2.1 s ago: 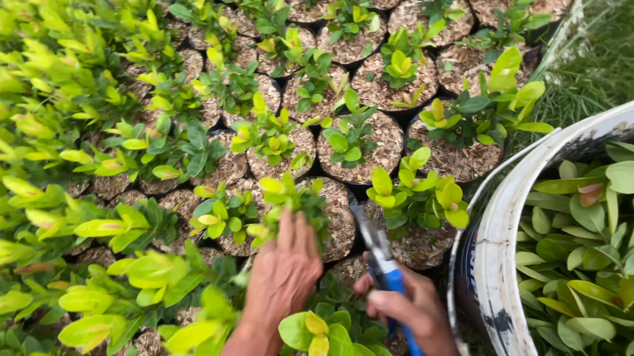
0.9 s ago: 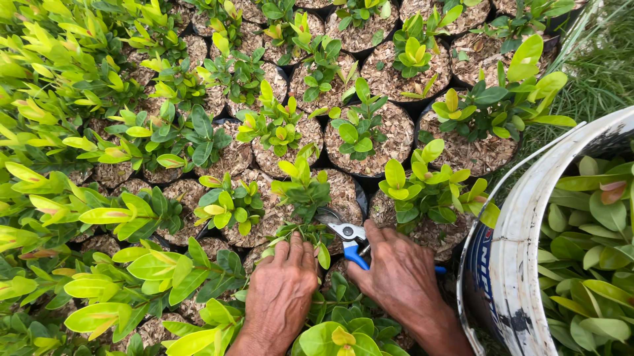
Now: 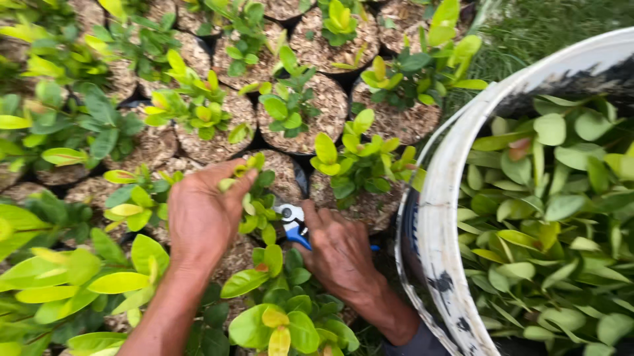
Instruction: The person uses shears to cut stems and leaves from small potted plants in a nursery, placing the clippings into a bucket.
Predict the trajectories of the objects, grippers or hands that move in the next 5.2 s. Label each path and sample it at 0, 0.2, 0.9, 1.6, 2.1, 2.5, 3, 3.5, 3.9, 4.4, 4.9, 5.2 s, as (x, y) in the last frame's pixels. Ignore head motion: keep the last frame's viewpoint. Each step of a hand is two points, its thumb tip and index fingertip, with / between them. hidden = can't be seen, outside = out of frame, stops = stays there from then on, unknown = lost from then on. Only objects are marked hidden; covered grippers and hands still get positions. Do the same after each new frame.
blue-handled pruning shears: (291, 220) (289, 223) (399, 353) outside outside (374, 322) (363, 327) (359, 292) (346, 288) (345, 289) (367, 310) (403, 340)
bunch of leafy cuttings: (238, 178) (217, 182) outside outside (236, 326) outside outside outside outside (160, 269) (160, 309) (150, 349)
left hand: (255, 176)/(246, 165) (235, 176)/(220, 186) outside outside/(315, 354) (264, 317)/(264, 306) outside/(276, 343) outside/(283, 351) outside/(285, 355) outside (260, 267)/(272, 237) (182, 269)/(176, 251) (213, 339)/(214, 344)
right hand: (291, 252)/(304, 205) (292, 246)/(300, 210) outside/(370, 338) outside outside (373, 353)/(384, 355) outside/(384, 352) (364, 328)/(377, 272) (352, 317)/(366, 269) (351, 320)/(364, 268) (359, 339)/(368, 296) outside/(394, 305)

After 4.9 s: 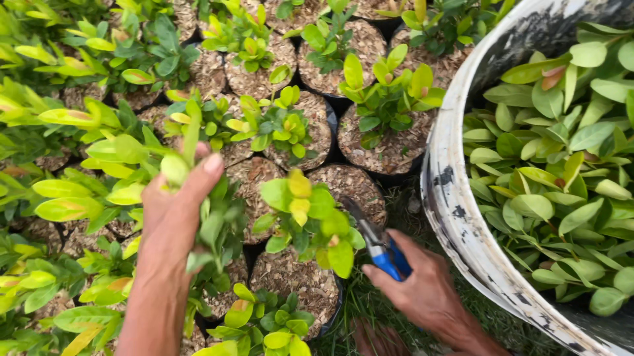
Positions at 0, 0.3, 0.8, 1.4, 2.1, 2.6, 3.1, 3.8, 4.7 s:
blue-handled pruning shears: (378, 249) (409, 279) (362, 266) (360, 265) (358, 243) (404, 300) (377, 322) (383, 327) (348, 315)
bunch of leafy cuttings: (198, 193) (188, 215) (257, 193) (254, 194) (275, 212) (37, 316) outside outside outside
left hand: (218, 158)/(215, 154) (237, 218)/(237, 225) (291, 204)/(247, 216) (271, 204)/(283, 195) (308, 219)/(309, 187) (132, 245)/(152, 227) outside outside (254, 346)/(235, 329)
right hand: (366, 271)/(382, 239) (392, 298)/(405, 249) (360, 296)/(347, 281) (356, 296)/(348, 296) (360, 268)/(376, 224) (385, 314)/(400, 267) (377, 345)/(374, 295) (381, 341)/(373, 298) (352, 339)/(352, 294)

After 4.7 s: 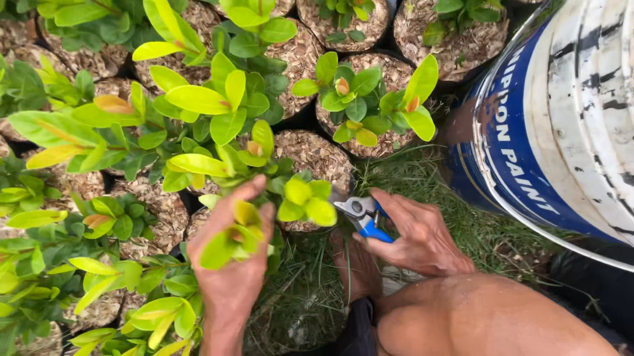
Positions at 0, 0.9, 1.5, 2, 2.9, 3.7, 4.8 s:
blue-handled pruning shears: (362, 213) (338, 207) (337, 210) (394, 186) (310, 168) (370, 141) (302, 140)
bunch of leafy cuttings: (238, 232) (218, 194) (231, 206) outside (157, 160) (225, 87) (139, 126)
left hand: (275, 211)/(261, 186) (264, 192)/(255, 184) (276, 210)/(254, 177) (71, 236)/(14, 196) (186, 180)/(152, 121) (255, 110)/(245, 108) (176, 114)/(103, 136)
right hand: (358, 236)/(373, 191) (347, 225)/(355, 185) (343, 227)/(351, 187) (379, 220)/(387, 180) (303, 206)/(323, 141) (375, 182)/(393, 136) (297, 158)/(309, 173)

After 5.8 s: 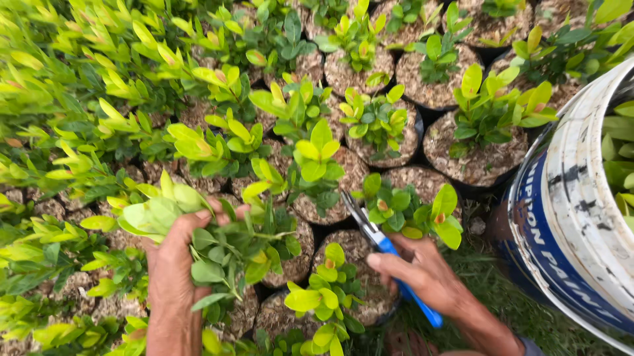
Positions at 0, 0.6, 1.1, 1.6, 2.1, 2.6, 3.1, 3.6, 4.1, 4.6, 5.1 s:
blue-handled pruning shears: (380, 240) (432, 147) (353, 167) (346, 168) (370, 156) (379, 177) (370, 183) (383, 179) (394, 216) (346, 246) (251, 266)
bunch of leafy cuttings: (198, 232) (321, 216) (322, 246) (247, 163) (226, 120) (195, 187) (229, 184) (207, 182) (78, 248) (190, 276) (163, 283)
left hand: (213, 213)/(211, 199) (330, 240)/(340, 205) (296, 271)/(323, 248) (276, 156)/(267, 157) (252, 98)/(232, 99) (232, 166)/(219, 169) (267, 168)/(257, 170) (237, 161)/(231, 158) (135, 221)/(133, 228) (204, 301)/(181, 236) (165, 281)/(149, 262)
right hand: (373, 264)/(373, 263) (419, 193)/(446, 105) (364, 197)/(376, 160) (353, 191)/(358, 155) (375, 185)/(390, 156) (395, 209)/(389, 154) (391, 215)/(381, 162) (399, 210)/(391, 154) (411, 256)/(397, 184) (363, 287)/(341, 211) (275, 289)/(273, 257)

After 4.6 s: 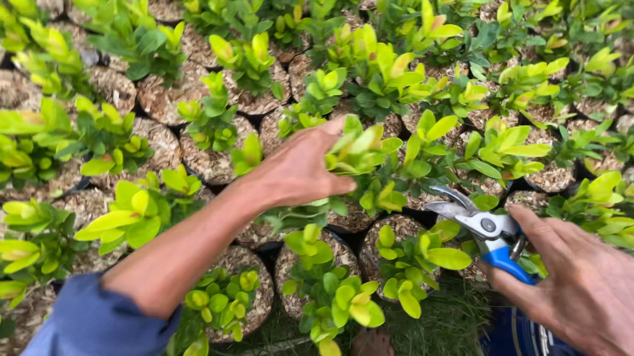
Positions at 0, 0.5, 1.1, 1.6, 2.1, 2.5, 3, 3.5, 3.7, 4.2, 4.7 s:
blue-handled pruning shears: (490, 230) (387, 192) (370, 183) (430, 191) (527, 298) (466, 297) (391, 293) (379, 286) (379, 290) (389, 285) (386, 259)
bunch of leafy cuttings: (342, 163) (278, 149) (283, 155) (268, 133) (276, 317) (334, 337) (257, 272) (255, 269) (257, 271) (264, 287) (291, 262)
left hand: (351, 192)/(351, 124) (303, 150)/(265, 122) (316, 164)/(277, 133) (312, 124)/(268, 106) (290, 351)/(315, 313) outside/(371, 333) (290, 275)/(289, 256) (290, 271)/(284, 249) (289, 273)/(283, 251) (298, 301)/(297, 277) (318, 286)/(307, 230)
right hand: (485, 269)/(509, 202) (402, 224)/(422, 198) (385, 200)/(396, 175) (439, 234)/(444, 161) outside/(533, 264) (482, 352)/(474, 263) (419, 309)/(416, 284) (410, 281)/(399, 265) (408, 283)/(398, 266) (411, 310)/(406, 253) (408, 293)/(403, 237)

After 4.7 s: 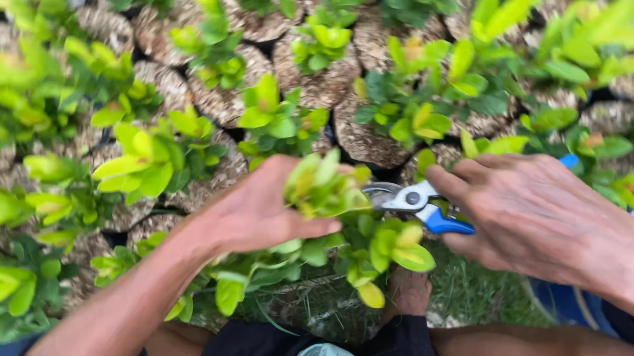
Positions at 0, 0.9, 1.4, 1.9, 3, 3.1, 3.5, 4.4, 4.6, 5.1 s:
blue-handled pruning shears: (416, 201) (372, 197) (482, 167) (569, 210) (539, 143) (538, 142) (535, 148) (537, 148) (542, 148) (535, 145)
bunch of leafy cuttings: (307, 208) (278, 187) (248, 158) (296, 204) (557, 73) (569, 65) (506, 20) (543, 44) outside (587, 66)
left hand: (337, 233)/(324, 172) (282, 178)/(295, 160) (278, 173)/(231, 103) (328, 225)/(326, 198) (578, 92)/(587, 76) (590, 89)/(595, 68) (524, 59)/(535, 38) (571, 63)/(571, 40) (555, 36)/(557, 7) (600, 97)/(606, 78)
right hand: (442, 236)/(438, 175) (396, 233)/(375, 172) (482, 233)/(493, 122) (543, 245)/(570, 189) (523, 162)/(551, 160) (520, 164)/(551, 160) (516, 172)/(545, 169) (517, 169)/(542, 173) (523, 167)/(544, 173) (517, 167)/(539, 176)

